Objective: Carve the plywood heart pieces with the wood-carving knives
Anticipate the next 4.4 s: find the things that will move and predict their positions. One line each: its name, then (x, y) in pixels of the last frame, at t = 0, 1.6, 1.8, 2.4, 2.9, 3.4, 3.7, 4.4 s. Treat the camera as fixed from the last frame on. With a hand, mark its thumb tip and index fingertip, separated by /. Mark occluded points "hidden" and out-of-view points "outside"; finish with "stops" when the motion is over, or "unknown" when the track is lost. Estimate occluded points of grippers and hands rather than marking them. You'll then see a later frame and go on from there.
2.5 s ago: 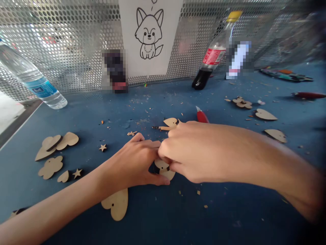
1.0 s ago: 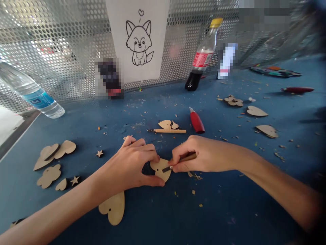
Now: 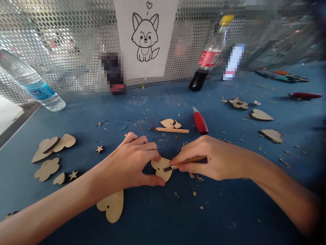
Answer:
carving knife with light wooden handle: (188, 161) hidden (173, 164) (172, 166) (173, 166) (178, 158) (172, 166) hidden

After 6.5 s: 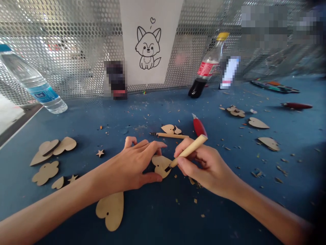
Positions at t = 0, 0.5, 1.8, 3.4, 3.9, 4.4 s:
plywood heart with a small hole: (162, 166) (162, 166) (163, 167) (166, 174) stops
carving knife with light wooden handle: (188, 151) (189, 153) (190, 156) (179, 147) (182, 148) (182, 148)
carving knife with thick red handle: (199, 127) (199, 127) (199, 127) (211, 112) (223, 112) (238, 113)
left hand: (160, 176)/(165, 152) (160, 176)/(165, 152) (161, 176)/(168, 149) (182, 155)/(177, 157) (185, 156)/(179, 159) (187, 157)/(180, 161)
right hand: (178, 159)/(178, 162) (175, 159)/(178, 165) (176, 163)/(180, 170) (210, 130)/(201, 121) unknown

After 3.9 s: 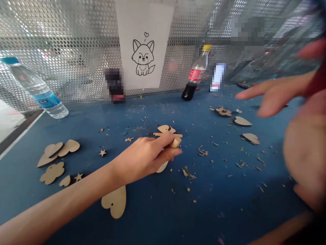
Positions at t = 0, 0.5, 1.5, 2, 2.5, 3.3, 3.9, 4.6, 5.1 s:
carving knife with light wooden handle: (174, 144) (174, 143) (165, 159) (161, 165) (171, 161) (168, 163) (167, 165) (168, 165) (178, 156)
carving knife with thick red handle: (204, 113) (214, 114) hidden hidden (193, 141) stops
left hand: (177, 150)/(172, 153) (178, 150)/(172, 154) (159, 170)/(154, 162) (153, 167)/(156, 161) (153, 165)/(155, 158) (152, 166)/(155, 160) (152, 167)/(153, 159) (151, 166)/(151, 161) (154, 166)/(151, 163)

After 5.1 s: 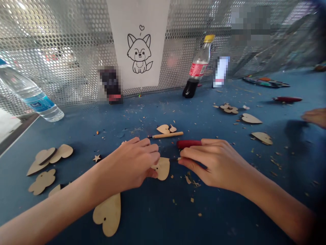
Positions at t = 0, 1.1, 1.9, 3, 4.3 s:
carving knife with light wooden handle: (179, 160) (215, 166) (207, 174) (216, 171) (194, 154)
left hand: (153, 171)/(149, 168) (165, 168)/(153, 165) (164, 169)/(154, 166) (161, 170)/(155, 164) (155, 166)/(167, 149)
right hand: (181, 159)/(184, 162) (181, 157)/(182, 156) (179, 167)/(184, 166) (179, 161)/(192, 165) (173, 156)/(180, 164)

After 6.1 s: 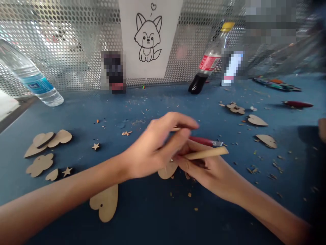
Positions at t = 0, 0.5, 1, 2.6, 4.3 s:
carving knife with light wooden handle: (200, 154) (193, 153) (178, 158) hidden (177, 156)
right hand: (174, 159)/(180, 164) (207, 145)/(208, 122) (198, 156)/(192, 165) unknown

